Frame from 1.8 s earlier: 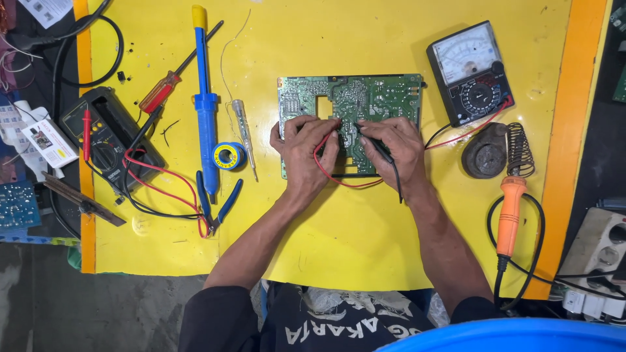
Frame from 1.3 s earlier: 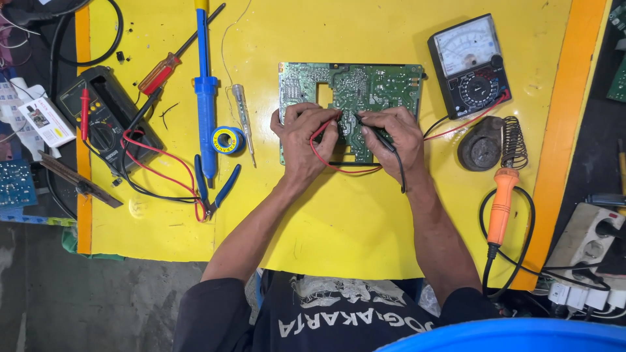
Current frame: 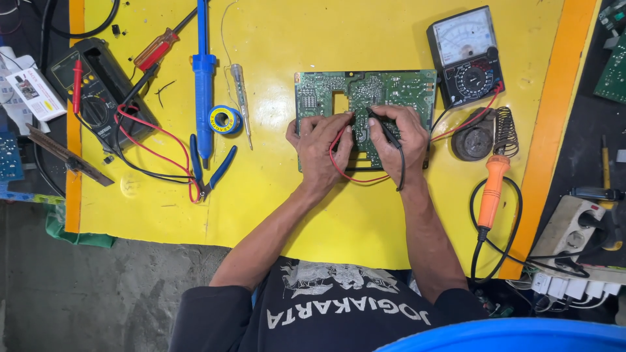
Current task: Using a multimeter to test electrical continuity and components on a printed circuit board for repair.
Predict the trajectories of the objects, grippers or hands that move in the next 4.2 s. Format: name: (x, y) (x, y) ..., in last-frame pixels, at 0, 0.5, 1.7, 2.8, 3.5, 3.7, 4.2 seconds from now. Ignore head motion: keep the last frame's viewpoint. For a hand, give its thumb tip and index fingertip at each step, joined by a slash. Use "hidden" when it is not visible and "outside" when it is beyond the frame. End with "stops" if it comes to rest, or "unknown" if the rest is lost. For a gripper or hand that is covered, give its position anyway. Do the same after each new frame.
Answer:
black multimeter probe: (387, 131) (393, 137) (392, 125) (393, 126) (391, 126) (400, 126) (392, 125)
right hand: (373, 117)/(375, 112) (377, 122)/(379, 121) (374, 111)/(374, 106) (374, 111)/(375, 107) (373, 111)/(373, 108) (385, 112)/(384, 109) (373, 111)/(373, 106)

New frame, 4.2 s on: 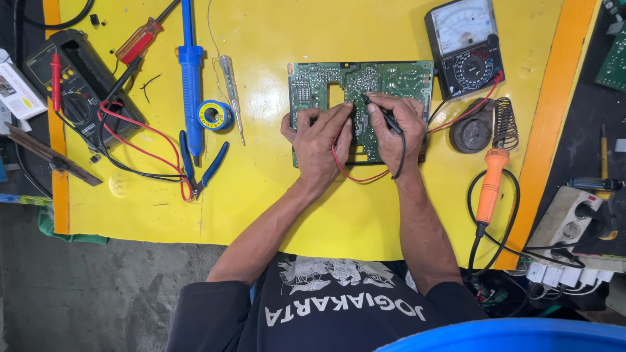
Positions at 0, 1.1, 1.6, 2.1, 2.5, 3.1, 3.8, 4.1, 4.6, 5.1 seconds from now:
red multimeter probe: (337, 135) (335, 130) (337, 136) (333, 130) (335, 131) (336, 132) (325, 131) (333, 145) stops
black multimeter probe: (388, 118) (392, 125) (393, 127) (393, 133) (393, 133) (396, 130) (392, 130) (401, 137) (396, 143) (395, 142)
left hand: (348, 119)/(353, 106) (347, 122)/(349, 109) (350, 121)/(354, 108) (342, 122)/(346, 112) (346, 121)/(349, 109) (347, 120)/(350, 108) (335, 126)/(338, 113) (345, 136)/(349, 125) (347, 137)/(353, 125) (349, 137)/(354, 126)
right hand: (369, 103)/(369, 98) (371, 109)/(375, 103) (374, 110)/(375, 106) (369, 115)/(372, 111) (368, 113)/(371, 111) (379, 110)/(380, 108) (367, 114)/(369, 109) (373, 122)/(374, 121) (368, 126)/(374, 122) (368, 123)/(374, 121)

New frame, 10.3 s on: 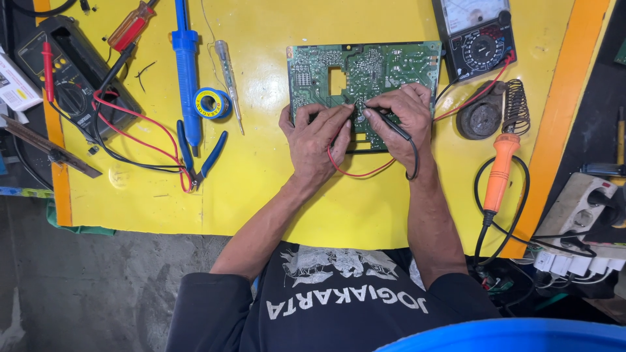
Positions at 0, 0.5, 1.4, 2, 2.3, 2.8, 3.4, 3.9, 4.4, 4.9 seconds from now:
red multimeter probe: (335, 135) (333, 134) (333, 134) (328, 133) (333, 136) (334, 135) (334, 136) (334, 137) (320, 135) (318, 148)
black multimeter probe: (393, 124) (390, 124) (385, 118) (398, 131) (399, 136) (398, 134) (399, 134) (394, 138) (374, 143) (376, 149)
left hand: (348, 122)/(354, 111) (344, 118)/(350, 105) (345, 119)/(351, 106) (340, 125)/(345, 117) (345, 129)/(350, 123) (347, 127)/(353, 121) (345, 129)/(351, 123) (347, 130)/(352, 123) (327, 129)/(329, 117) (328, 139)/(331, 134)
right hand: (362, 108)/(366, 104) (361, 109)/(368, 102) (362, 106)/(362, 94) (371, 114)/(373, 108) (368, 118)/(374, 116) (368, 117)/(373, 117) (368, 118)/(372, 118) (367, 119)/(372, 118) (351, 128)/(356, 119) (350, 134)/(354, 131)

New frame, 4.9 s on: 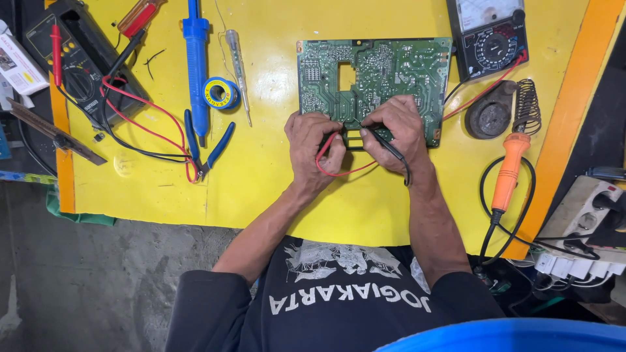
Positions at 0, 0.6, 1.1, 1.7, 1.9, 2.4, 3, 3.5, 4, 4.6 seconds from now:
green printed circuit board: (373, 94) (373, 94) (373, 94) (373, 94) (373, 94) (373, 94) (377, 94) (363, 100) (364, 101) (346, 92)
red multimeter probe: (328, 143) (326, 143) (325, 141) (327, 140) (327, 141) (332, 143) (335, 143) (371, 203) (372, 191) (329, 146)
black multimeter probe: (386, 145) (385, 147) (386, 143) (382, 141) (383, 141) (396, 130) (436, 103) (444, 101) (445, 108) (440, 126)
left hand: (338, 133)/(341, 128) (335, 134)/(338, 130) (333, 131)/(337, 127) (336, 131)/(341, 126) (337, 130)/(341, 126) (343, 132)/(346, 123) (347, 130)/(347, 119) (387, 193)/(390, 182) (389, 189)/(394, 177) (341, 139)/(347, 133)
right hand: (360, 129)/(365, 126) (356, 132)/(360, 128) (358, 129)/(363, 127) (354, 128)/(357, 123) (354, 128)/(357, 123) (378, 110)/(376, 102) (429, 87)/(437, 74) (436, 75)/(441, 66) (432, 86)/(439, 76) (428, 91)/(437, 100)

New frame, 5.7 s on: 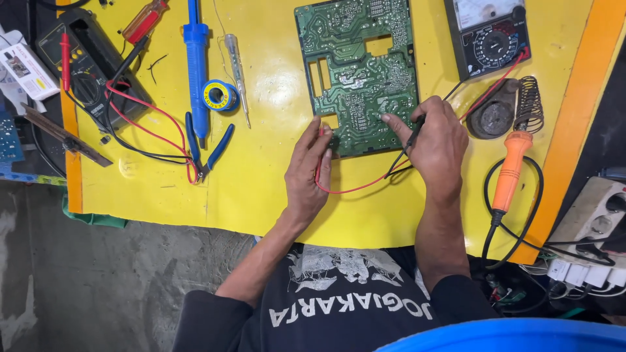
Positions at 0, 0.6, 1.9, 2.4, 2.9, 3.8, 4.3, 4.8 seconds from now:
red multimeter probe: (319, 164) (332, 159) (330, 161) (333, 163) (333, 160) (326, 162) stops
black multimeter probe: (414, 136) (393, 143) (387, 146) (389, 149) stops
left hand: (327, 150)/(332, 131) (346, 150)/(346, 139) (342, 150)/(344, 143) (345, 149)/(347, 140) (344, 149)/(346, 140) (340, 152)/(343, 144) stops
right hand: (385, 119)/(418, 118) (366, 133)/(369, 125) (354, 139)/(360, 130) (355, 144)/(359, 136) (356, 146)/(361, 138) (360, 145)/(365, 140) stops

